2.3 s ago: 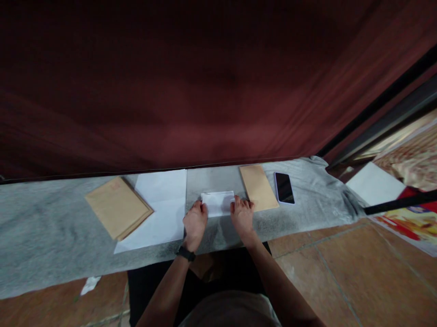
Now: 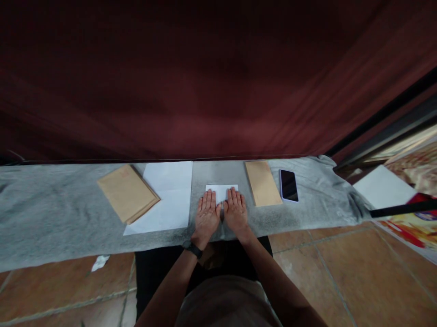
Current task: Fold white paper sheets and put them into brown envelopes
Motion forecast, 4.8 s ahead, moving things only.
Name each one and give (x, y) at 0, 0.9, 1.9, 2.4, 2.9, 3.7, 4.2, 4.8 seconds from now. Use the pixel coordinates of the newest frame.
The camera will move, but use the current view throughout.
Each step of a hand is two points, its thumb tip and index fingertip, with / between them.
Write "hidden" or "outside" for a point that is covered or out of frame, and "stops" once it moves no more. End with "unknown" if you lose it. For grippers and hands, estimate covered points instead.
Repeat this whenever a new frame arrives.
folded white paper: (221, 197) (221, 195) (224, 193) (224, 195) (220, 181) (222, 201) stops
left hand: (219, 206)/(214, 193) (218, 205)/(216, 192) (220, 202)/(216, 189) (224, 209)/(218, 190) (221, 190)/(223, 184) (210, 208)/(204, 196) (214, 208)/(214, 198) (222, 208)/(219, 194)
right hand: (226, 204)/(229, 191) (229, 209)/(232, 196) (230, 204)/(233, 192) (238, 197)/(236, 194) (233, 187)/(229, 184) (239, 201)/(238, 192) (224, 214)/(225, 201) (231, 208)/(233, 196)

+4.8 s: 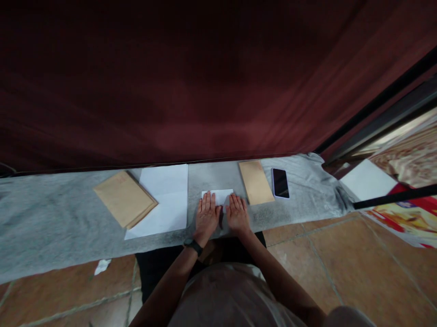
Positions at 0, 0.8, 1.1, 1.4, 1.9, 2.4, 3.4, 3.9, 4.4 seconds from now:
left hand: (218, 208)/(214, 195) (216, 210)/(213, 196) (221, 216)/(222, 203) (220, 217)/(221, 204) (231, 216)/(231, 203) (218, 205)/(215, 193) (214, 209)/(209, 195) (222, 223)/(219, 207) (220, 227)/(219, 210)
right hand: (227, 208)/(228, 196) (226, 205)/(229, 192) (224, 207)/(226, 195) (226, 222)/(227, 207) (231, 223)/(231, 208) (230, 223)/(232, 207) (225, 204)/(227, 191) (225, 204)/(228, 192) (220, 219)/(218, 206)

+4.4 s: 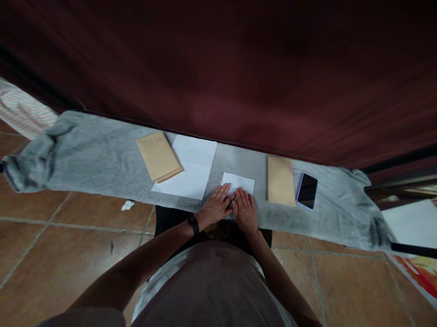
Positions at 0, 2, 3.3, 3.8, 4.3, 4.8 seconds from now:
folded white paper: (238, 187) (248, 187) stops
left hand: (233, 210)/(236, 194) (238, 194)/(235, 185) (236, 218)/(240, 203) (238, 219)/(240, 201) (238, 216)/(242, 201) (259, 204)/(263, 193)

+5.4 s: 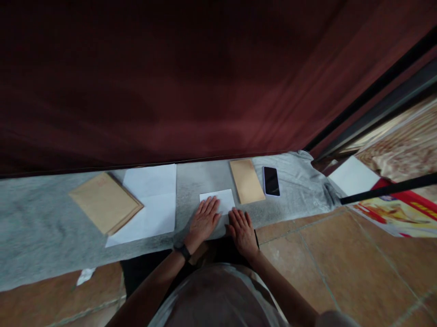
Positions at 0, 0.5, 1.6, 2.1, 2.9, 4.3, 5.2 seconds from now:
folded white paper: (218, 203) (216, 203) (202, 202) (208, 205) (206, 207) stops
left hand: (219, 214)/(220, 201) (212, 222)/(212, 210) (203, 204)/(209, 206) (214, 217)/(214, 206) (198, 199)/(200, 192) (220, 210)/(221, 196) (209, 244)/(209, 224)
right hand: (230, 226)/(228, 213) (227, 214)/(229, 201) (220, 207)/(220, 202) (226, 209)/(224, 202) (215, 219)/(214, 206) (223, 230)/(218, 218) (202, 211)/(196, 201)

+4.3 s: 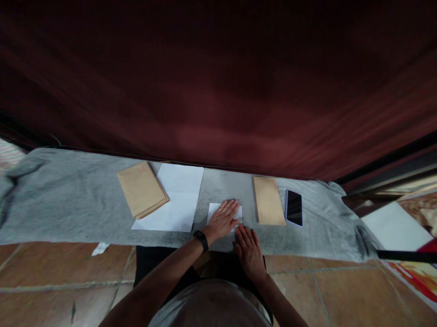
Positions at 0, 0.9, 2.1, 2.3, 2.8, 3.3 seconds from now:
brown envelope: (141, 189) (141, 189) (170, 204) (176, 207) (187, 213) (192, 218)
left hand: (238, 223)/(241, 209) (222, 255)/(225, 234) unknown
right hand: (238, 245)/(235, 231) (220, 219)/(217, 207) (220, 230)/(218, 216) (205, 219)/(203, 209) (209, 221)/(206, 217) (217, 224)/(212, 217)

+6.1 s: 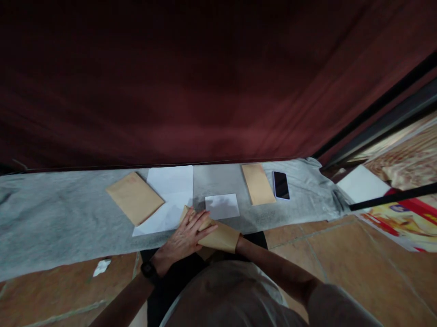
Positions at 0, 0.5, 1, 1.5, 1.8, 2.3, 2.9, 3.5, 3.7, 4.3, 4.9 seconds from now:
folded white paper: (222, 206) (222, 206) (222, 207) (223, 207) (228, 192) (233, 199) (227, 196) (226, 198) (228, 199) (226, 204) (222, 204)
brown envelope: (211, 232) (192, 226) (179, 228) (178, 227) (179, 224) (182, 224) (183, 222) (185, 222) (184, 222) (188, 219) (196, 214)
left hand: (203, 244)/(218, 225) (192, 233)/(203, 215) (181, 237)/(183, 212) (181, 236)/(183, 211) (182, 233)/(180, 206) (184, 233)/(184, 207) (191, 230)/(184, 206) (194, 229)/(187, 206) (194, 229)/(187, 206) (198, 228)/(193, 204) (203, 224)/(197, 201)

